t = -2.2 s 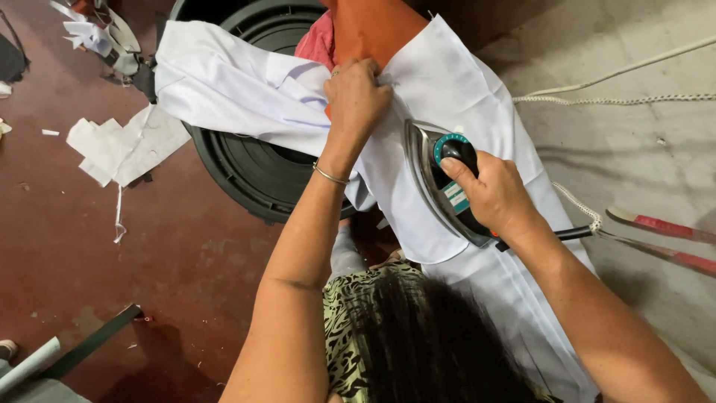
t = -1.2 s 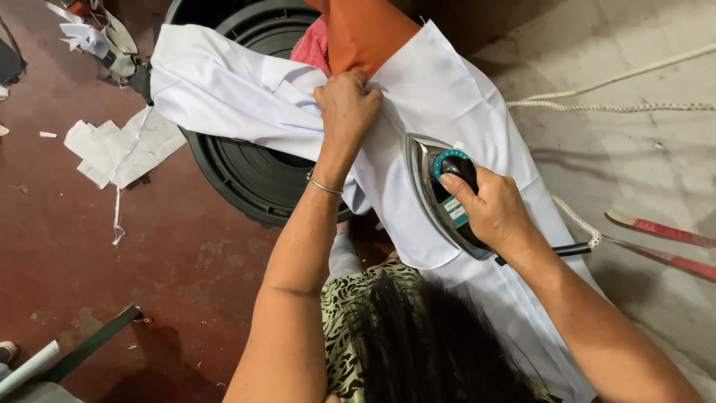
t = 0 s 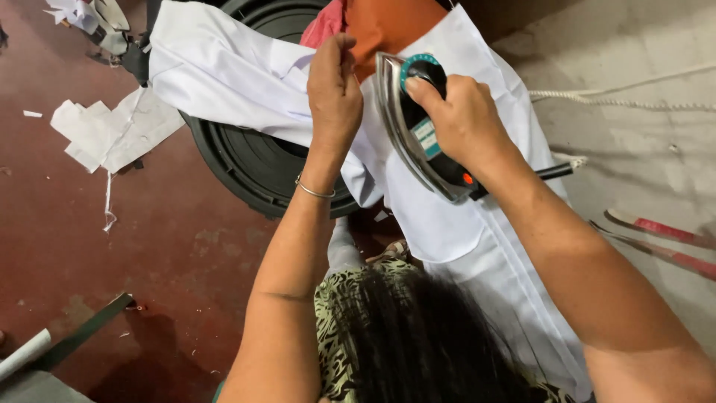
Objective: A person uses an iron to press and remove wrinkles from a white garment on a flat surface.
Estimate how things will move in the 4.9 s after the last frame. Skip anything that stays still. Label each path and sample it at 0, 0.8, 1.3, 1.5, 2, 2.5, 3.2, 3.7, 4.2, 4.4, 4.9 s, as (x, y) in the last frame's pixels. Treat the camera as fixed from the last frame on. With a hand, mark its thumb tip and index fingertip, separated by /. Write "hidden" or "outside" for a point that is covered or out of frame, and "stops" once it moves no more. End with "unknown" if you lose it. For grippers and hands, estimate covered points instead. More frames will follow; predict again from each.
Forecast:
electric iron with teal dial: (423, 125) (446, 153) (463, 191) (495, 235) (446, 152) (508, 202) (498, 148) (504, 146) (510, 173) (518, 189) (490, 128)
white garment: (431, 207) (423, 193) (458, 234) (468, 214) (468, 214) (468, 214) (468, 214) (468, 214) (468, 214) (468, 214) (454, 198)
left hand: (344, 61)/(356, 45) (391, 69)/(392, 64) (392, 107)/(398, 80) (412, 120)/(414, 95) (379, 108)/(397, 70) (438, 130)/(415, 84) (431, 131)/(409, 86) (431, 200)/(449, 172) (434, 217)/(450, 188) (438, 207)/(453, 180) (392, 99)/(374, 98)
right hand: (412, 83)/(448, 121) (447, 128)/(468, 159) (452, 159)/(466, 183) (498, 218)/(509, 235) (440, 119)/(464, 151) (515, 179)/(531, 208) (502, 114)/(528, 146) (516, 110)/(531, 139) (509, 140)/(528, 164) (525, 158)/(542, 194) (486, 95)/(513, 128)

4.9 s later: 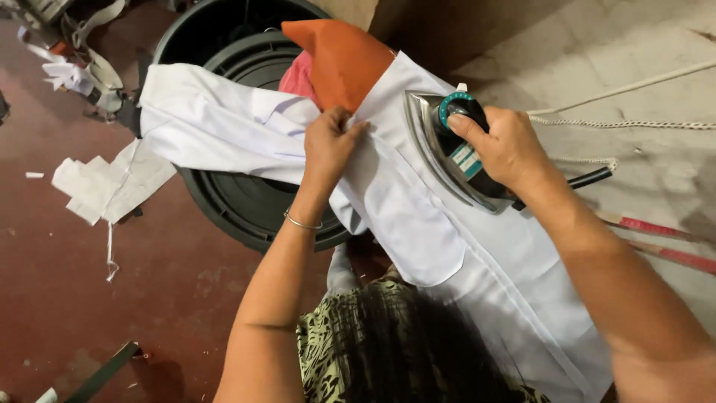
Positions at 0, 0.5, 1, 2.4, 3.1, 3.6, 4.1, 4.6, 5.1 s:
electric iron with teal dial: (459, 149) (471, 182) (440, 158) (476, 167) (434, 114) (499, 243) (462, 242) (413, 203) (379, 188)
white garment: (431, 218) (419, 217) (426, 218) (419, 211) (429, 217) (427, 222) (409, 215) (396, 219) (427, 227)
left hand: (367, 130)/(351, 131) (345, 149)/(332, 145) (389, 82)/(361, 76) (369, 108)/(345, 99) (365, 113)/(366, 99) (343, 137)/(326, 135) (339, 120)/(333, 132) stops
right hand: (449, 120)/(480, 146) (469, 161)/(495, 185) (436, 134)/(461, 154) (472, 134)/(501, 162) (430, 70)/(441, 73) (506, 229)/(522, 244) (456, 237)/(481, 243) (409, 197)/(439, 211) (365, 176)/(401, 185)

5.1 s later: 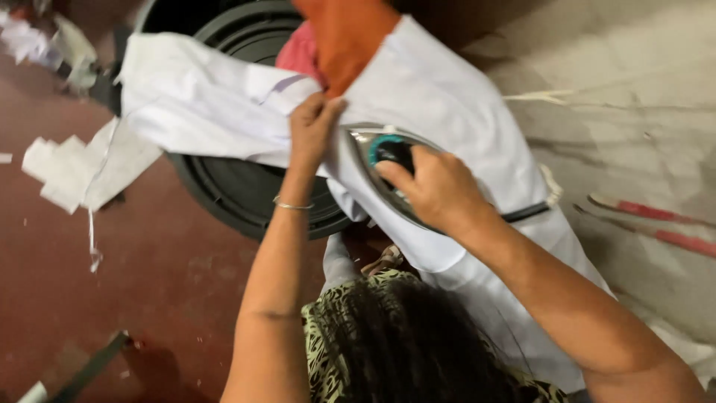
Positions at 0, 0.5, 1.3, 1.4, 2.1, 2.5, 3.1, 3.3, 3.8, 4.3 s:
electric iron with teal dial: (394, 174) (488, 250) (463, 200) (453, 197) (418, 152) (384, 111) (407, 139) (451, 192) (526, 275) (489, 161)
white garment: (431, 213) (408, 199) (401, 189) (396, 190) (393, 191) (415, 201) stops
left hand: (343, 97)/(335, 112) (336, 90)/(329, 109) (356, 46)/(333, 66) (352, 47)/(332, 67) (355, 46)/(334, 65) (299, 41)/(312, 56) (301, 112)/(305, 104) (382, 132)/(391, 117) (448, 158)/(429, 119) (420, 159)/(419, 124)
right hand: (381, 162)/(415, 171) (485, 243)/(502, 255) (465, 193)/(480, 203) (453, 190)/(468, 199) (412, 123)/(443, 154) (369, 61)/(407, 92) (393, 93)/(426, 126) (444, 158)/(467, 185) (529, 256)/(545, 277) (487, 120)/(500, 137)

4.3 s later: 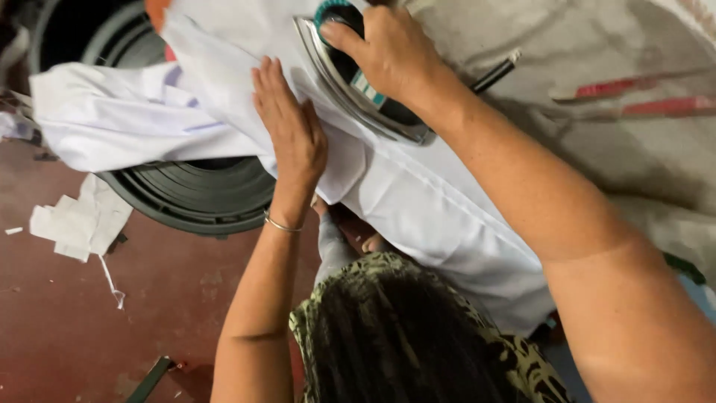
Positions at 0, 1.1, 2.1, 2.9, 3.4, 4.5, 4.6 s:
electric iron with teal dial: (360, 76) (389, 98) (421, 153) (271, 81) (293, 81) (305, 18) (322, 34)
white garment: (386, 162) (386, 162) (355, 151) (313, 143) stops
left hand: (302, 101)/(275, 62) (345, 106)/(321, 68) (295, 101)/(253, 70) (217, 49)/(188, 15) (217, 56)/(183, 21) (295, 79)/(258, 40) (309, 79)/(268, 42)
right hand: (326, 28)/(366, 46) (366, 56)/(400, 78) (410, 138)/(430, 141) (237, 42)/(297, 66) (267, 44)/(319, 67) outside outside

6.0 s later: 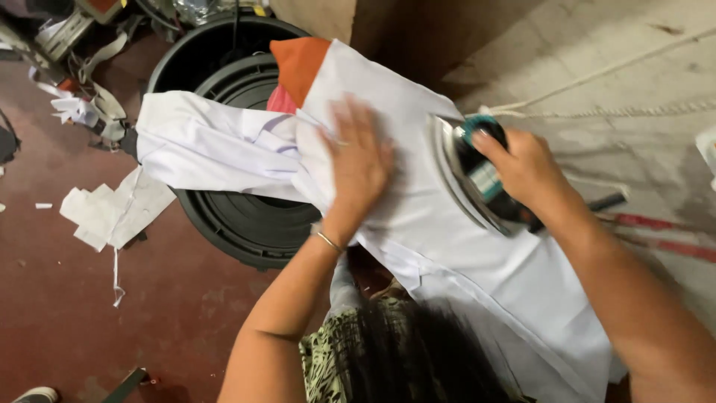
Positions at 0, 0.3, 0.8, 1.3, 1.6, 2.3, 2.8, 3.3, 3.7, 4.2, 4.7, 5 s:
electric iron with teal dial: (479, 175) (557, 234) (453, 203) (325, 120) (364, 133) (303, 113) (413, 159) (438, 210) (440, 196) (393, 163) (516, 274) (452, 228)
white garment: (425, 218) (448, 228) (411, 231) (385, 219) (414, 213) (411, 214) (409, 218) (433, 248) (433, 246) (418, 250) (440, 255) (489, 269)
left hand: (393, 143)/(371, 106) (457, 214)/(447, 166) (374, 161)/(351, 125) (455, 286)/(454, 285) (515, 333)/(537, 290) (512, 341)/(542, 298) (515, 331)/(536, 299) (542, 375)/(573, 334) (548, 383)/(578, 341) (444, 316)/(449, 308) (395, 132)/(378, 100) (395, 133)/(374, 91)
right hand: (479, 134)/(498, 163) (563, 198)/(580, 232) (444, 182)/(472, 203) (285, 82)/(331, 95) (340, 101)/(370, 110) (264, 74)/(304, 92) (402, 131)/(439, 151) (429, 183)/(462, 199) (431, 165)/(456, 186) (365, 115)/(386, 118) (513, 254)/(529, 276) (431, 208)/(440, 214)

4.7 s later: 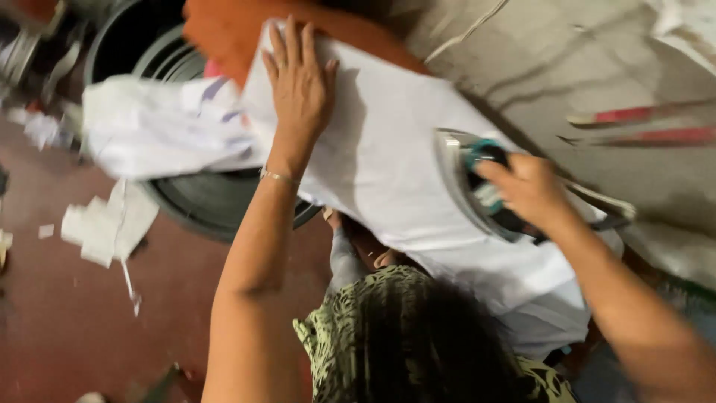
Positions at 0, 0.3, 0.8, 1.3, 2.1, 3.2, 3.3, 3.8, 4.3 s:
electric iron with teal dial: (486, 187) (401, 145) (543, 220) (413, 137) (425, 95) (409, 110) (431, 159) (420, 51) (490, 206)
white garment: (397, 179) (433, 171) (433, 171) (414, 174) (391, 164) (366, 170) (361, 160) (356, 157) (369, 128)
left hand: (334, 64)/(307, 31) (329, 61)/(301, 22) (187, 20)/(183, 34) (237, 98)/(230, 106) (222, 105)/(228, 109) (176, 138)/(178, 149) (181, 139)/(184, 150) (177, 123)/(170, 149) outside
right hand: (479, 166)/(500, 186) (370, 126)/(387, 134) (542, 207)/(558, 231) (381, 130)/(409, 136) (412, 52)/(435, 78) (388, 69)/(416, 98) (416, 127)/(440, 148) outside/(431, 17) (490, 202)/(500, 204)

